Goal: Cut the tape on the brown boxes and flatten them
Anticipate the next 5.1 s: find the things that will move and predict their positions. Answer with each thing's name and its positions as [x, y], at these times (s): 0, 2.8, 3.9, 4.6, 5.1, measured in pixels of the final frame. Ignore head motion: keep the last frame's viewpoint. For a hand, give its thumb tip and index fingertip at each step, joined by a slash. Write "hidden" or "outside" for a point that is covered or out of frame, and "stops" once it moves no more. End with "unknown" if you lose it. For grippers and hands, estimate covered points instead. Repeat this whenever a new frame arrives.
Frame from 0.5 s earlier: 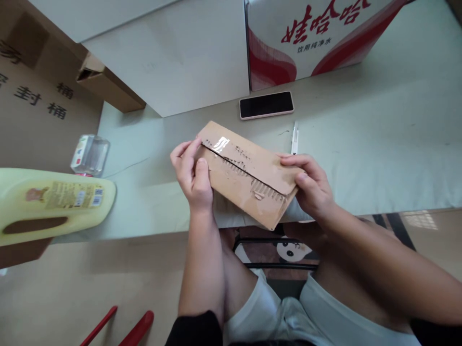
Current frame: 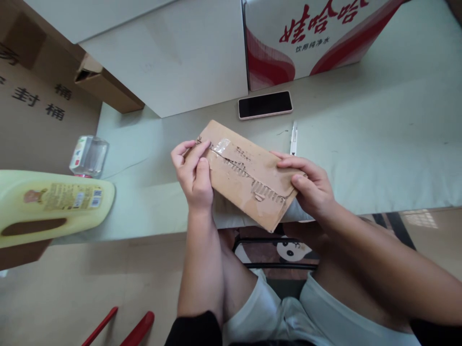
small brown cardboard box with torn tape marks: [245, 174] [241, 171] [242, 176] [236, 172] [241, 172]
white utility knife: [294, 140] [294, 140] [294, 140] [293, 148] [325, 140]
left hand: [202, 159]/[208, 144] [193, 154]/[195, 149] [202, 162]/[189, 149] [188, 156]/[181, 147] [196, 158]/[187, 147]
right hand: [289, 178]/[276, 168] [287, 192]/[271, 174] [284, 191]/[268, 175] [285, 169]/[285, 163] [330, 158]/[322, 151]

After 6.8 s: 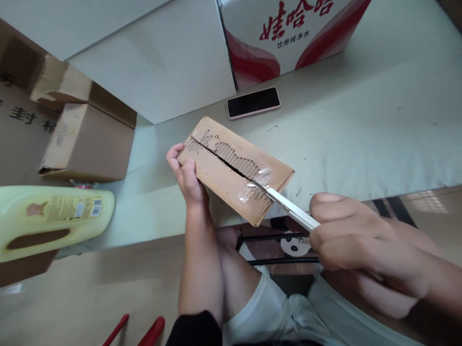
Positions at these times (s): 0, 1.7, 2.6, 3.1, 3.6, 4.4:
small brown cardboard box with torn tape marks: [234, 170] [238, 167] [218, 177] [233, 153] [235, 148] [245, 148]
white utility knife: [300, 214] [359, 134] [292, 143] [292, 143] [292, 143] hidden
left hand: [188, 159]/[178, 150] [190, 158]/[180, 149] [157, 163]/[160, 159] unknown
right hand: [331, 265]/[323, 280] [325, 199]/[322, 199] [272, 184]/[264, 182] [278, 183]/[269, 160] [279, 184]/[288, 135] [279, 172]/[302, 128]

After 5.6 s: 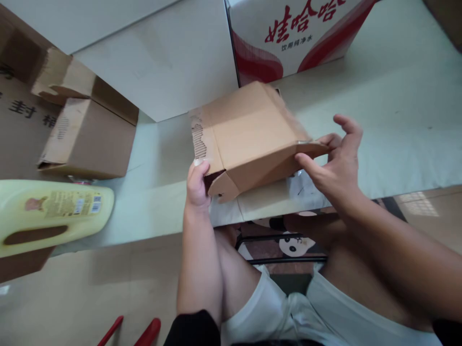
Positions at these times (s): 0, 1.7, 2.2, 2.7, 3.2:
small brown cardboard box with torn tape marks: [251, 142] [243, 165] [259, 180] [268, 192] [260, 172]
right hand: [295, 156]/[327, 120] [309, 153]/[312, 129] [304, 163]/[301, 139] [312, 139]/[309, 153] [301, 149]/[297, 145]

